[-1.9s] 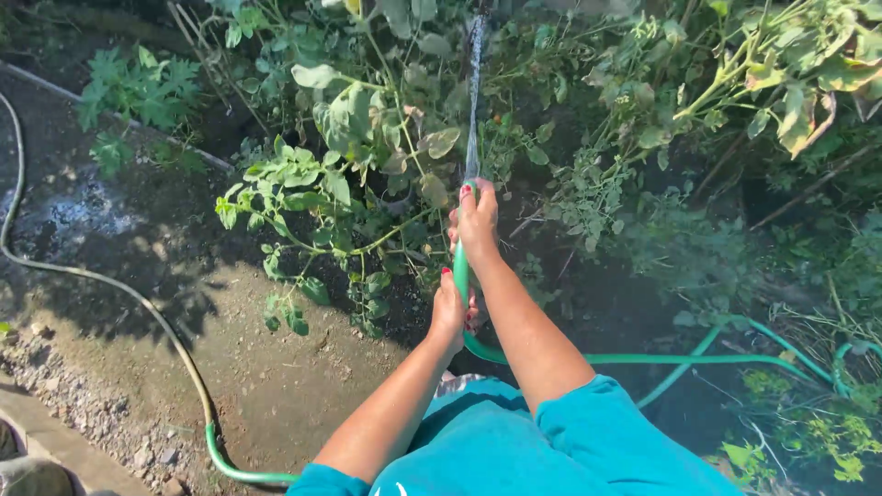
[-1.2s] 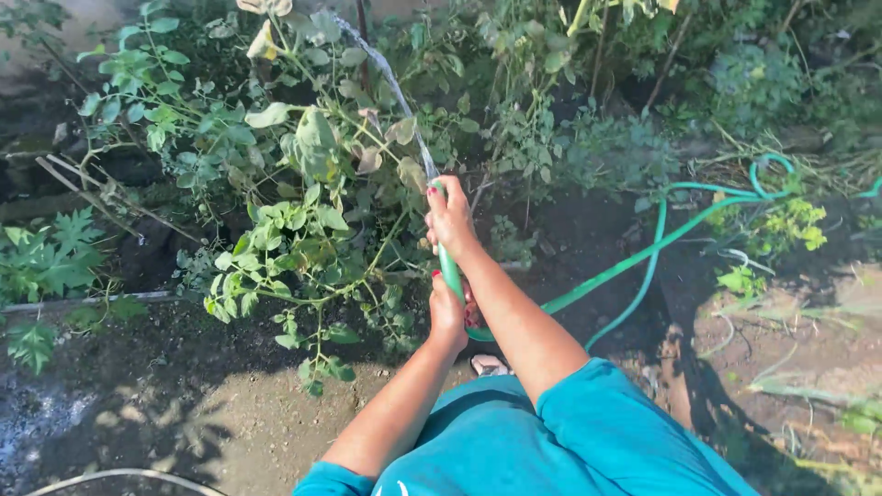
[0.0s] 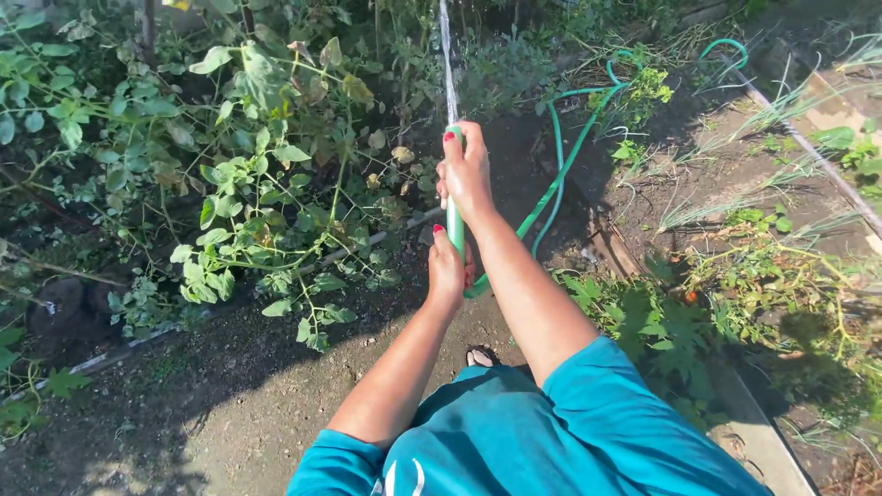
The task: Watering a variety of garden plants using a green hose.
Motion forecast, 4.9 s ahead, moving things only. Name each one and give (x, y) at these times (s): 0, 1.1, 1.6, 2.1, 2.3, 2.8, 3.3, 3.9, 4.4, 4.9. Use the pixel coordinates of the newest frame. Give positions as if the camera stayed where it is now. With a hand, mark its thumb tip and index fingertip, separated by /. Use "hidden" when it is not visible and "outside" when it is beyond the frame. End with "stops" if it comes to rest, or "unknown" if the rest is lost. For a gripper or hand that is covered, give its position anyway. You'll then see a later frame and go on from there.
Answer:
green garden hose: (455, 227) (453, 238) (443, 250) (433, 285) (435, 292) (447, 286) (534, 202) (583, 126) (557, 34) (551, 2)
left hand: (437, 228)/(464, 257) (437, 237)/(462, 267) (430, 252)/(455, 278) (424, 291)/(451, 297) (426, 298)/(453, 304) (441, 294)/(467, 297) (512, 203)/(536, 233) (565, 120)/(580, 158) (563, 25)/(545, 52) outside/(541, 9)
right hand: (447, 133)/(449, 133) (441, 159)/(442, 162) (429, 179)/(430, 181) (400, 227)/(401, 229) (401, 235)/(403, 237) (408, 232)/(409, 234) (541, 114)/(539, 116) (615, 36)/(611, 40) outside outside

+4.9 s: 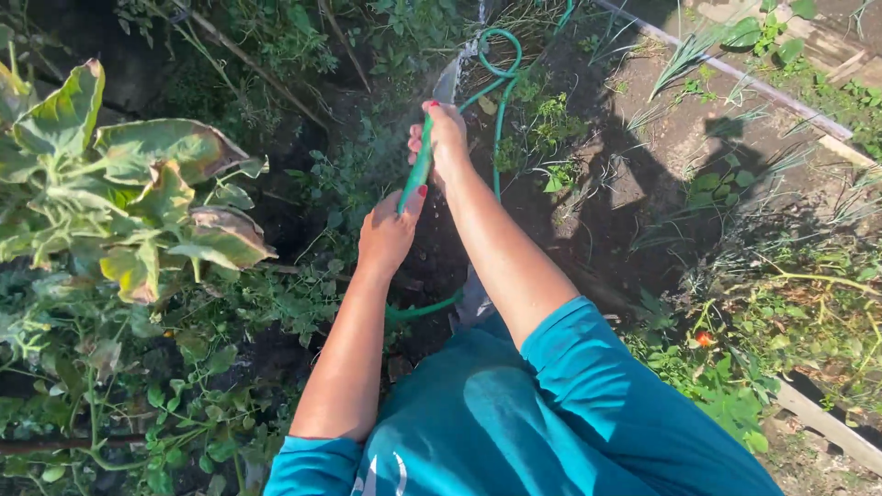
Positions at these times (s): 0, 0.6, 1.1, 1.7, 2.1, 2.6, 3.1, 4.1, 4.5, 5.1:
green garden hose: (416, 176) (434, 10) (457, 64) (463, 57) (448, 73) (454, 109) (455, 101) (469, 113) (453, 63) outside
left hand: (420, 188)/(411, 207) (436, 22)/(427, 36) outside (470, 46)/(471, 51) (464, 66)/(466, 75) (463, 111)/(458, 109) (465, 98)/(463, 113) (474, 135)/(472, 141) (466, 67)/(464, 77) outside
right hand: (434, 101)/(428, 106) outside outside (477, 7)/(470, 12) (486, 105)/(493, 103) (476, 113)/(488, 100) (467, 104)/(469, 103) (470, 112)/(472, 110) (489, 83)/(491, 84) outside

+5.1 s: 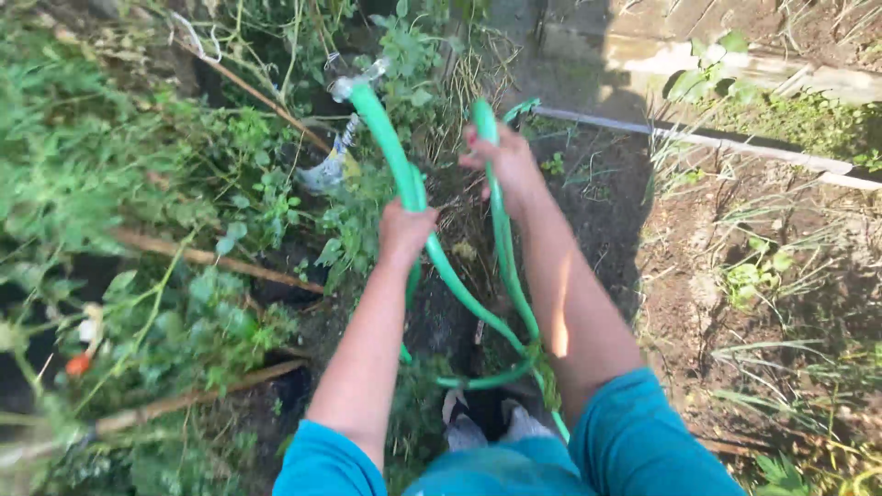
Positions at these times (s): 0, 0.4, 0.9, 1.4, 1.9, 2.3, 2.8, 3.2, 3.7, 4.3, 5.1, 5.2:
green garden hose: (405, 186) (390, 223) (414, 323) (375, 301) (418, 323) (474, 327) outside outside outside outside hidden hidden
left hand: (431, 206)/(424, 202) (427, 244)/(423, 241) (551, 420)/(535, 360) (411, 281)/(422, 262) (444, 290)/(448, 300) (509, 341)/(458, 305) outside outside outside outside unknown
right hand: (476, 144)/(473, 134) (473, 195)/(463, 194) (478, 246)/(492, 236) (461, 243)/(457, 247) (508, 434)/(488, 385) (575, 445)/(507, 387) (579, 432)/(576, 349) outside outside outside outside outside

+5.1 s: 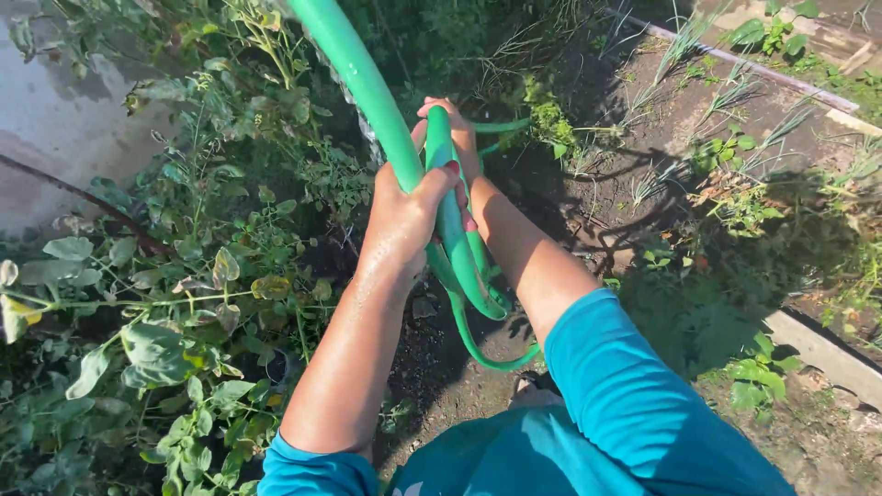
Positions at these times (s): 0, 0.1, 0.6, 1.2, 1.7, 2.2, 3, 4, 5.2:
green garden hose: (407, 165) (385, 187) (340, 295) (419, 419) (437, 468) outside outside outside outside
left hand: (455, 172)/(450, 116) (427, 208)/(415, 141) (356, 348)/(359, 288) (430, 464)/(439, 452) outside outside outside outside outside
right hand: (422, 129)/(423, 113) (411, 132)/(405, 130) (389, 305)/(391, 302) (495, 420)/(502, 422) (498, 413)/(518, 417) (402, 452)/(407, 450) outside outside outside

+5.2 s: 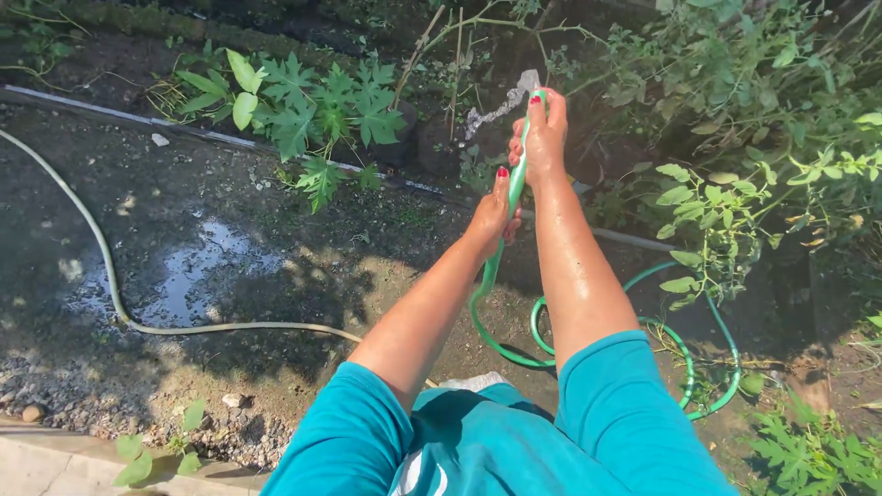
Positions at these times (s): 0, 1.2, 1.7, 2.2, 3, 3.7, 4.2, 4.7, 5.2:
green garden hose: (515, 186) (493, 161) (372, 220) (214, 186) outside outside outside outside outside
left hand: (501, 172)/(515, 212) (493, 184)/(491, 209) (360, 242)/(355, 252) (211, 208)/(218, 225) outside outside outside outside outside
right hand: (535, 98)/(535, 94) (496, 81)/(497, 78) (370, 170)/(369, 172) (175, 113)/(179, 111) outside unknown

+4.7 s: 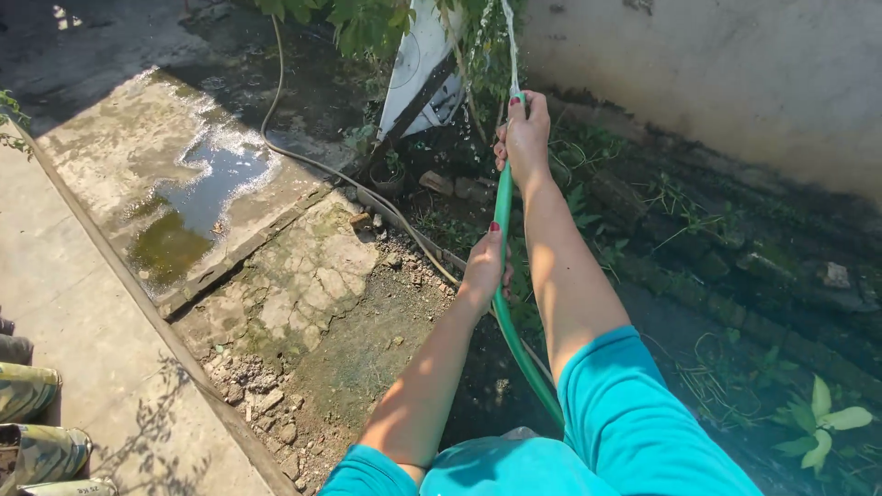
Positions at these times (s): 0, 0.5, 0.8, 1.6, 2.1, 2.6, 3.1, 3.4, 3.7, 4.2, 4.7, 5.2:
green garden hose: (503, 204) (521, 215) (530, 205) (543, 193) (546, 195) (542, 209) (544, 189) (543, 206) (550, 190) (548, 198) (546, 213) (535, 200)
left hand: (497, 228)/(507, 255) (510, 230)/(522, 262) (517, 221)/(527, 256) (531, 210)/(536, 245) (535, 209)/(540, 244) (534, 219)/(537, 253) (534, 206)/(540, 240) (536, 215)/(540, 250) (539, 205)/(544, 241) (539, 213)/(543, 247) (538, 222)/(541, 257) (527, 211)/(535, 246)
right hand: (515, 104)/(514, 104) (530, 125)/(530, 125) (537, 117)/(537, 117) (558, 107)/(557, 109) (565, 110)/(564, 110) (553, 139)/(551, 142) (562, 101)/(560, 101) (557, 131)/(556, 133) (570, 102)/(567, 103) (562, 120)/(559, 122) (554, 146)/(552, 149) (536, 119)/(537, 119)

